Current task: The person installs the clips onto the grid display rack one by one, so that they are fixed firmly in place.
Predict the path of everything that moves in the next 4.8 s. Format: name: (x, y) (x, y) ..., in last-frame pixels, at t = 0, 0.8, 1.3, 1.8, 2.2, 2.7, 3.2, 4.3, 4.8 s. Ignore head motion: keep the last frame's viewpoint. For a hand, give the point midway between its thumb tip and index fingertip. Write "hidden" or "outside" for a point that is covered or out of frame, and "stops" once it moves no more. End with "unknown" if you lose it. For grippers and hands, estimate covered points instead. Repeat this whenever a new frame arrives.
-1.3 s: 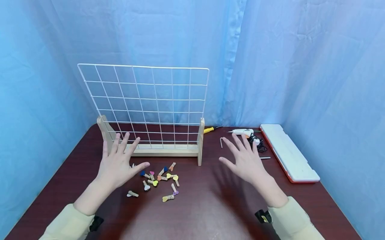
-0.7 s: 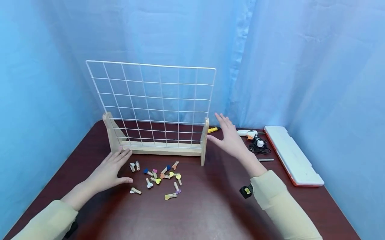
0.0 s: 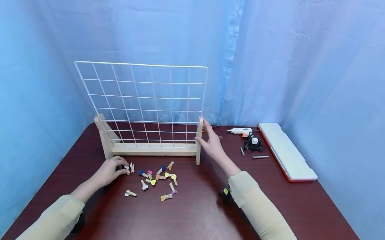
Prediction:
white heart wooden clip: (128, 169) (114, 149) (86, 119) (90, 113) stops
white heart wooden clip: (132, 167) (132, 167) (132, 167) (132, 167) (132, 167) (132, 167) (132, 167) (130, 164) (94, 113)
left hand: (133, 167) (116, 147) (86, 116) (89, 110) (92, 110) (94, 110) (120, 145) (133, 158) (93, 111)

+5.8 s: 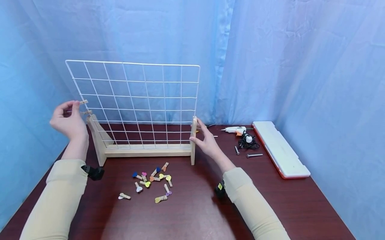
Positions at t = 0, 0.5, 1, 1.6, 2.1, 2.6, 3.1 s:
white heart wooden clip: (125, 196) (125, 196) (125, 196) (125, 193) (112, 149) (75, 105) (70, 89)
left hand: (80, 100) (107, 126) (132, 184) (132, 192) (117, 149) (77, 102) (70, 86)

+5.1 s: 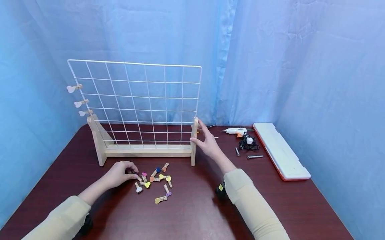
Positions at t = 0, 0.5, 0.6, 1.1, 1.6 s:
navy heart wooden clip: (138, 177) (130, 146) (121, 133) (63, 82) (65, 74)
left hand: (141, 173) (131, 145) (122, 132) (61, 75) (63, 66)

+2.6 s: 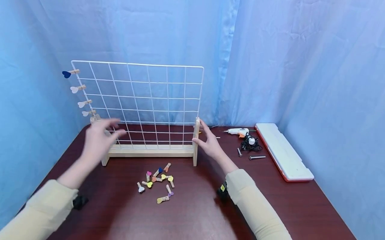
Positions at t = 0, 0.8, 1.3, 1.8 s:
white heart wooden clip: (140, 188) (140, 188) (137, 162) (94, 84)
left hand: (127, 125) (147, 189) (144, 162) (100, 78)

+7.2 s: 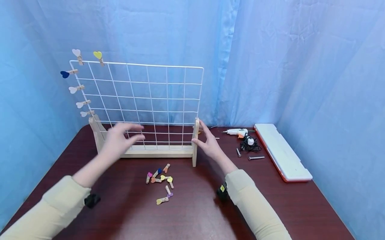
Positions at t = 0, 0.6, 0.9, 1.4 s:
pink heart wooden clip: (149, 177) (148, 177) (146, 177) (136, 110)
left hand: (148, 133) (155, 173) (153, 172) (141, 107)

